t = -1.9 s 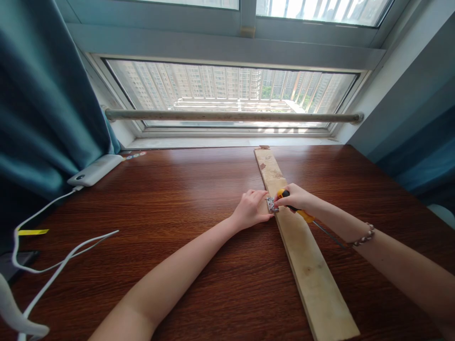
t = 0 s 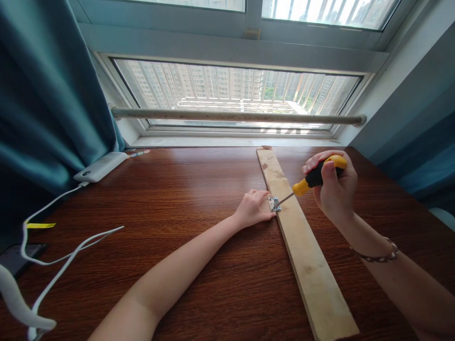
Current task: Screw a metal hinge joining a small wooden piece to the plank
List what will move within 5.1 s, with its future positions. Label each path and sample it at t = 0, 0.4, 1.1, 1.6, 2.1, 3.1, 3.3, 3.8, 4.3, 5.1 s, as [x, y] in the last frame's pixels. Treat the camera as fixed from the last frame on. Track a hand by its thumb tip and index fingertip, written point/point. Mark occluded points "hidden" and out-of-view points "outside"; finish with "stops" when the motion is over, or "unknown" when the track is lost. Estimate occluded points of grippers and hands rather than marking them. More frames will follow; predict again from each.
yellow and black screwdriver: [306, 184] [304, 184] [306, 186] [302, 186] [294, 187] [288, 179] [294, 175] [339, 212] [358, 265] [342, 188]
right hand: [326, 162]/[322, 162] [321, 162]/[319, 163] [326, 165]/[323, 165] [317, 166]/[318, 165] [297, 175]/[302, 168] [288, 181]/[294, 163] [289, 174]/[309, 155] [309, 191]/[316, 191] [319, 236]/[322, 238] [357, 165]/[363, 166]

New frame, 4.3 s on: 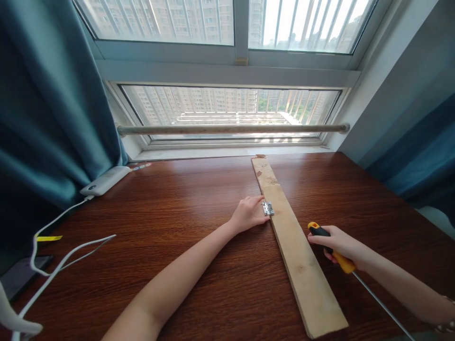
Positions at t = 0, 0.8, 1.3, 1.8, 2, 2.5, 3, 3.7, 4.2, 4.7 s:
yellow and black screwdriver: [343, 260] [317, 189] [296, 188] [291, 189] [297, 185] [288, 180] [283, 175] [286, 172] [288, 175] [290, 178]
right hand: [309, 236]/[312, 238] [326, 170]/[332, 170] [299, 172]/[305, 172] [293, 175]/[298, 175] [300, 170]/[305, 169] [291, 167]/[296, 167] [283, 167]/[291, 160] [300, 161]/[295, 159] [293, 161]/[293, 161] [288, 167]/[299, 165]

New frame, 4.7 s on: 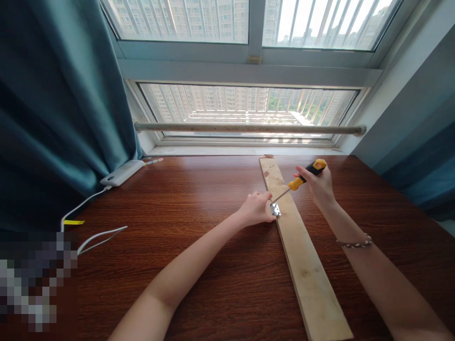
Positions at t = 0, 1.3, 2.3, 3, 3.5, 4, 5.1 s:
yellow and black screwdriver: [299, 181] [355, 216] [354, 296] [352, 297] [356, 291] [388, 214] [307, 189]
right hand: [297, 170]/[309, 167] [337, 192]/[341, 190] [318, 272]/[317, 256] [319, 272]/[315, 253] [321, 263]/[319, 248] [387, 183]/[401, 188] [311, 164]/[319, 169]

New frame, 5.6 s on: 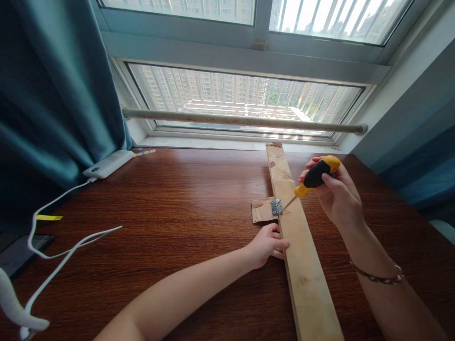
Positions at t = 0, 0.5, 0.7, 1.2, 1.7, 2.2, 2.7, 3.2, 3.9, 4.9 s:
yellow and black screwdriver: [307, 186] [310, 191] [306, 189] [310, 191] [303, 189] [305, 189] [307, 196] [307, 192] [302, 190] [308, 190]
right hand: [324, 174]/[319, 163] [309, 175]/[319, 171] [314, 186]/[312, 167] [300, 181]/[316, 172] [325, 182]/[311, 171] [304, 176]/[311, 166] [333, 191]/[315, 168] [310, 178]/[313, 162] [311, 184]/[307, 158] [303, 191]/[309, 161]

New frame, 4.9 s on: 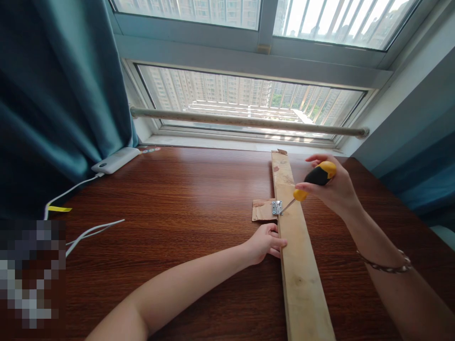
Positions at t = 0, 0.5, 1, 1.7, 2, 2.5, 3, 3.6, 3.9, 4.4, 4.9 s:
yellow and black screwdriver: [305, 189] [301, 190] [301, 187] [311, 176] [309, 174] [307, 176] [310, 178] [299, 178] [302, 177] [301, 178] [305, 176]
right hand: [299, 190]/[306, 162] [302, 194]/[305, 160] [303, 197]/[306, 157] [310, 177]/[318, 161] [308, 175]/[315, 161] [306, 176]/[312, 162] [302, 172]/[312, 163] [304, 172]/[305, 164] [303, 170]/[299, 157] [296, 168]/[313, 158] [296, 167]/[315, 159]

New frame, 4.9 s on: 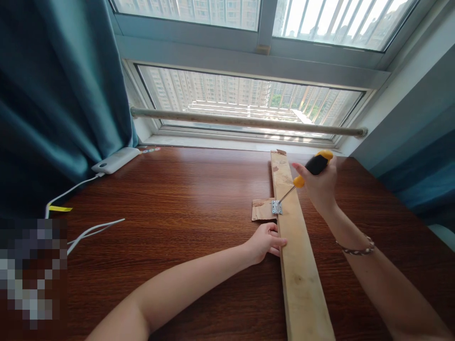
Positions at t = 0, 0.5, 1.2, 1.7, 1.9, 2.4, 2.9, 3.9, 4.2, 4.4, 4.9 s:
yellow and black screwdriver: [304, 176] [303, 176] [295, 163] [293, 167] [299, 164] [291, 161] [283, 163] stops
long wooden plank: [295, 233] [295, 233] [292, 222] [289, 221] stops
metal hinge: [277, 207] [276, 207] [273, 196] stops
small wooden piece: [263, 209] [263, 209] [260, 200] [258, 199] [259, 199] [259, 199] [260, 198] [258, 197] stops
left hand: [291, 243]/[283, 235] [291, 243]/[283, 234] [287, 226]/[280, 220] [283, 226]/[277, 220] [284, 228]/[277, 221] [284, 227]/[277, 221] [285, 228]/[284, 219] [284, 225]/[284, 218] stops
right hand: [295, 167]/[314, 159] [293, 172]/[305, 161] [286, 162]/[295, 159] [284, 168]/[294, 164] [288, 160]/[304, 160] [280, 156]/[296, 159] [270, 160]/[288, 161] [267, 162]/[284, 161] [269, 163]/[286, 162] [270, 162]/[287, 162] [272, 160]/[290, 162]

